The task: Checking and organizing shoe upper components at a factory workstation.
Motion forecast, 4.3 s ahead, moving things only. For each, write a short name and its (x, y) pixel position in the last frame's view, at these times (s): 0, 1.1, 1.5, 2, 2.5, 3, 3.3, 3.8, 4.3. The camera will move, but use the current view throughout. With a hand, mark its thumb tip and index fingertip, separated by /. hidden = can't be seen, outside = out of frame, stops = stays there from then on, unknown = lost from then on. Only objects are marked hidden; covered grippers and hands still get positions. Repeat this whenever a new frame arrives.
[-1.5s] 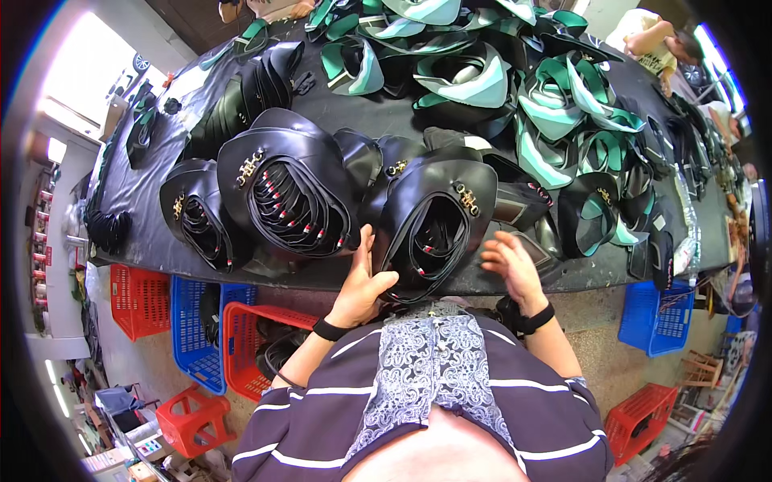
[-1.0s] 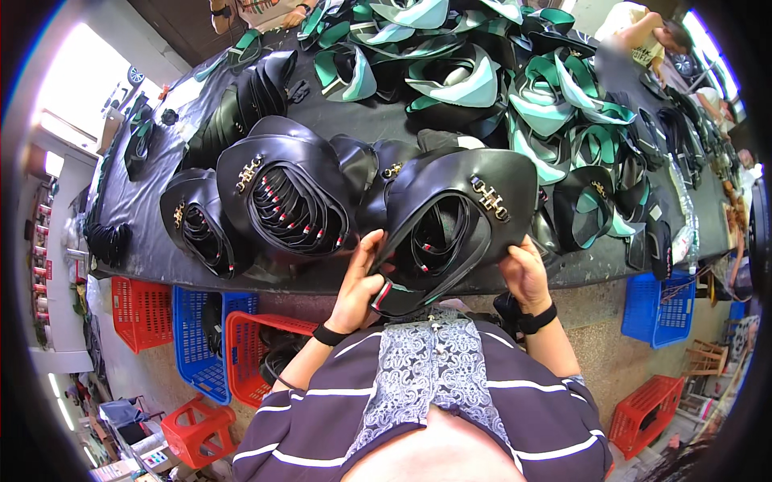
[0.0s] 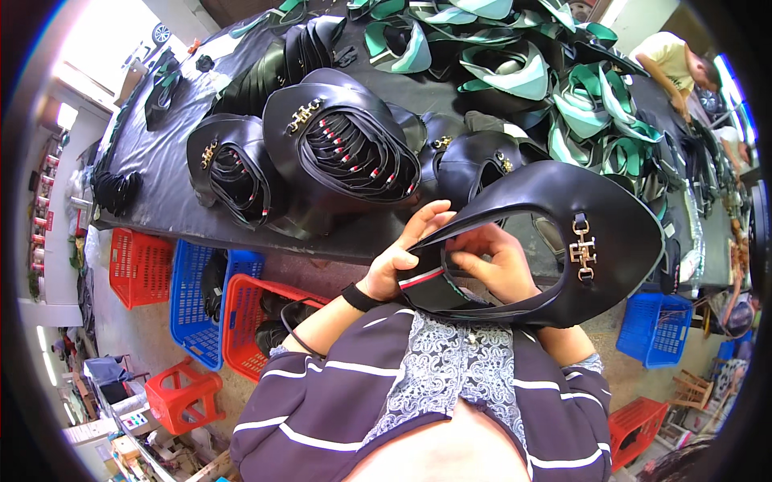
black shoe upper with gold buckle: (537, 241) (538, 243) (532, 242) (533, 230) (529, 229) (524, 246) (533, 241) (477, 222) (458, 213)
black shoe lining with striped heel tab: hidden hidden hidden hidden hidden hidden (509, 271) (556, 230) (609, 200)
left hand: (413, 262)/(445, 202) (421, 260)/(458, 219) (426, 250)/(457, 208) (422, 253)/(450, 203) (420, 264)/(458, 201) (440, 249)/(474, 193) (432, 256)/(477, 205) (386, 233)/(434, 221) (364, 215)/(415, 206)
right hand: (455, 258)/(457, 237) (461, 264)/(456, 246) (454, 255)/(447, 245) (453, 269)/(451, 258) (506, 281)/(509, 276) (480, 275)/(472, 263) (519, 276)/(508, 264) (575, 238)/(576, 232) (638, 205)/(637, 206)

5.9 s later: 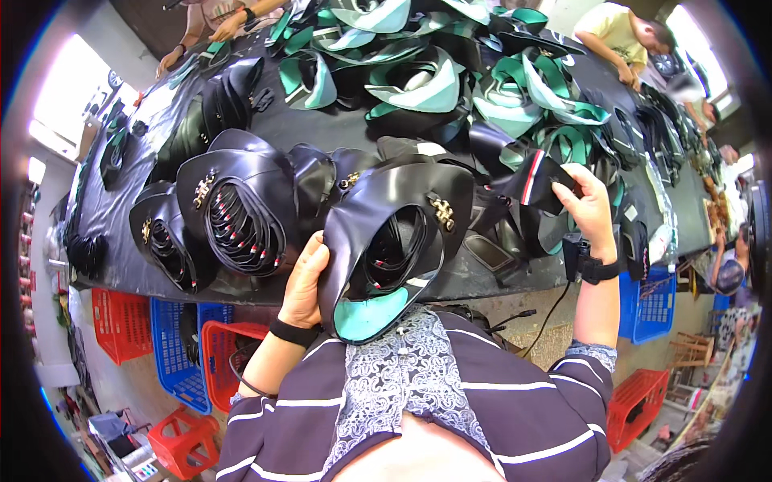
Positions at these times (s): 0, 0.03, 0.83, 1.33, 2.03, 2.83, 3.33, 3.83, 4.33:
black shoe upper with gold buckle: (392, 241) (397, 241) (391, 254) (395, 263) (436, 285) (534, 96) stops
black shoe lining with striped heel tab: (525, 175) (530, 180) (549, 214) (564, 257) (518, 254) (514, 277) (517, 278) (477, 232) (494, 231)
left hand: (326, 240)/(338, 233) (328, 239)/(340, 235) (329, 245)/(345, 239) (334, 244)/(344, 225) (376, 258)/(404, 243) (449, 266)/(483, 278) (469, 239)/(498, 247) (452, 232)/(459, 216) (483, 227)/(489, 206)
right hand: (553, 193)/(556, 181) (558, 194)/(561, 182) (591, 222)/(590, 203) (575, 247)/(580, 251) (516, 290)/(518, 288) (522, 253)/(514, 233) (531, 249)/(533, 239) (520, 271)/(523, 238) (522, 284)/(557, 216)

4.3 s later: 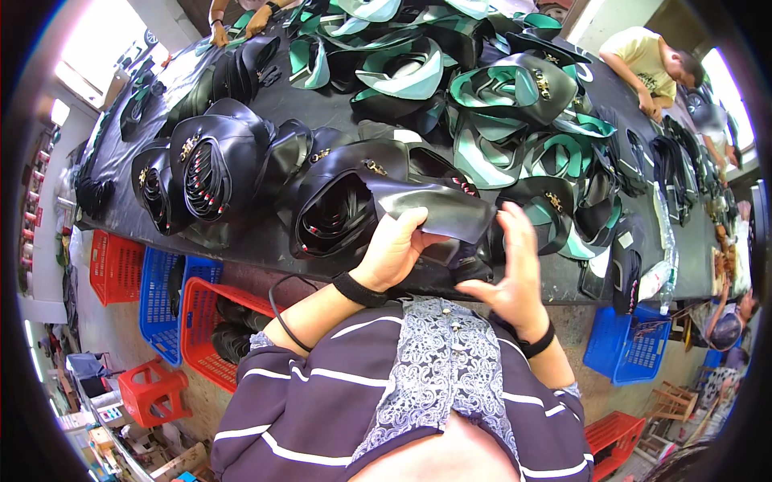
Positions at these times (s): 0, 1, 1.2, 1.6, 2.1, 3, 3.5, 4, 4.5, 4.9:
black shoe lining with striped heel tab: (437, 217) (434, 233) (454, 252) (470, 231) (465, 230) (481, 258) (470, 258) (492, 264) (530, 262) (596, 256)
left hand: (423, 210)/(437, 191) (408, 218)/(417, 221) (420, 221)/(425, 227) (411, 223)/(436, 282) (396, 198)/(452, 218) (434, 239)/(451, 229) (406, 227)/(439, 228) (444, 266)/(452, 252) (477, 249)/(481, 244) (571, 259)/(576, 209)
right hand: (462, 280)/(509, 210) (459, 242)/(432, 251) (496, 215)/(450, 230) (508, 227)/(481, 206) (497, 255)/(476, 235) (561, 290)/(526, 289) (528, 265)/(513, 257) (541, 284)/(530, 271) (565, 290)/(558, 275) (624, 297)/(624, 285)

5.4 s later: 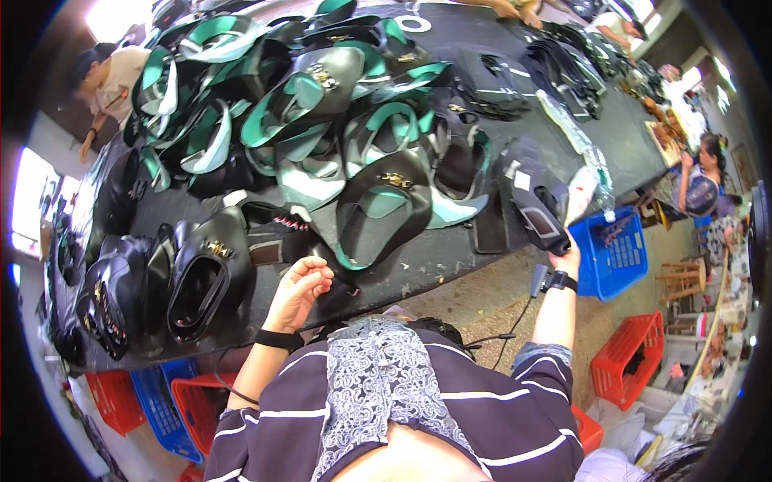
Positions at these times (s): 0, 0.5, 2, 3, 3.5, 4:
black shoe lining with white label: hidden (445, 159) (458, 163) (353, 274) (352, 262) (275, 262)
left hand: (318, 275)/(322, 263) (315, 302)/(320, 292) (322, 301)/(329, 295) (349, 289)/(356, 278) (346, 279)/(341, 278) (253, 261)/(258, 241)
right hand: (567, 230)/(562, 227) (558, 226)/(554, 220) (457, 164)/(471, 151) (365, 318)/(365, 288) (397, 331)/(398, 314) (583, 205)/(576, 203)

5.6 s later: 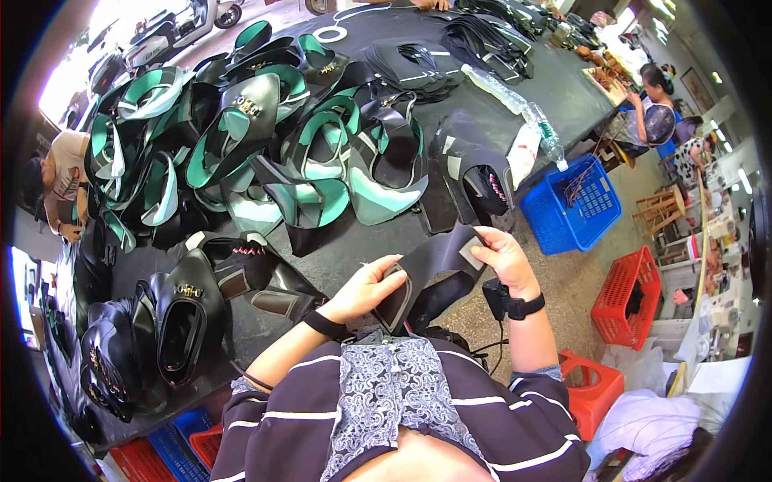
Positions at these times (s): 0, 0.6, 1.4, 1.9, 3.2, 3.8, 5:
black shoe lining with white label: (432, 271) (397, 238) (258, 255) (268, 238) (244, 257) stops
black shoe lining with brown side panel: (287, 298) (287, 298) (287, 298) (287, 298) (287, 298) (288, 268) (211, 268)
left hand: (402, 273)/(407, 260) (351, 269)/(350, 252) (223, 275)/(216, 266) (218, 251)/(207, 229) (197, 276)/(187, 263) (244, 275)/(232, 260) (220, 263)/(219, 250)
right hand: (473, 249)/(465, 228) (427, 207)/(416, 195) (282, 248)/(277, 223) (279, 223)/(275, 211) (289, 256)/(287, 236) (336, 244)/(321, 233) (283, 227)/(263, 215)

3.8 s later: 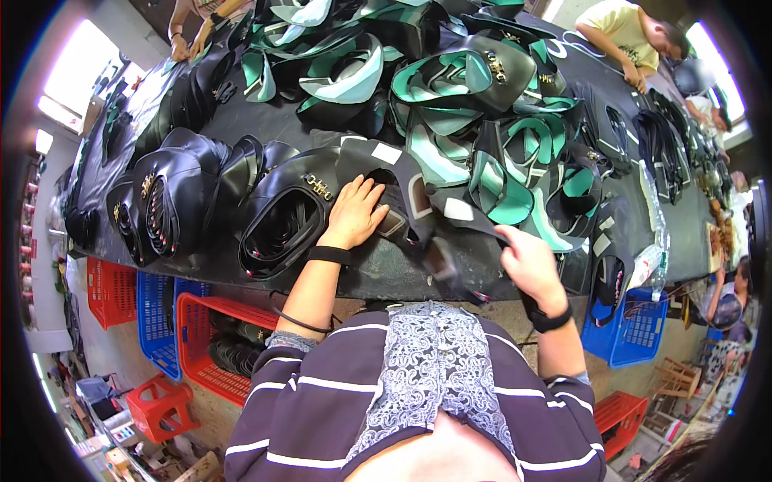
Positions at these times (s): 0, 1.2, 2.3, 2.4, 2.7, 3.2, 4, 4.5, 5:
black shoe lining with brown side panel: (464, 245) (403, 197) (353, 242) stops
black shoe upper with gold buckle: (287, 214) (287, 214) (289, 224) (298, 228) (248, 224) (344, 214) (515, 276) (525, 296) (467, 252)
left hand: (383, 208)/(378, 185) (383, 186)/(385, 172) (240, 325)/(229, 284) (247, 331)/(248, 289) (261, 327)/(308, 303) (327, 302)/(383, 306) (375, 298)/(418, 268) (389, 316)/(427, 269) (394, 320)/(401, 253)
right hand: (506, 250)/(497, 230) (476, 203)/(468, 180) (361, 274)/(349, 257) (361, 279)/(346, 258) (383, 323)/(359, 301) (406, 292)/(400, 259) (440, 287)/(439, 277) (458, 303)/(442, 297) (489, 247)/(486, 225)

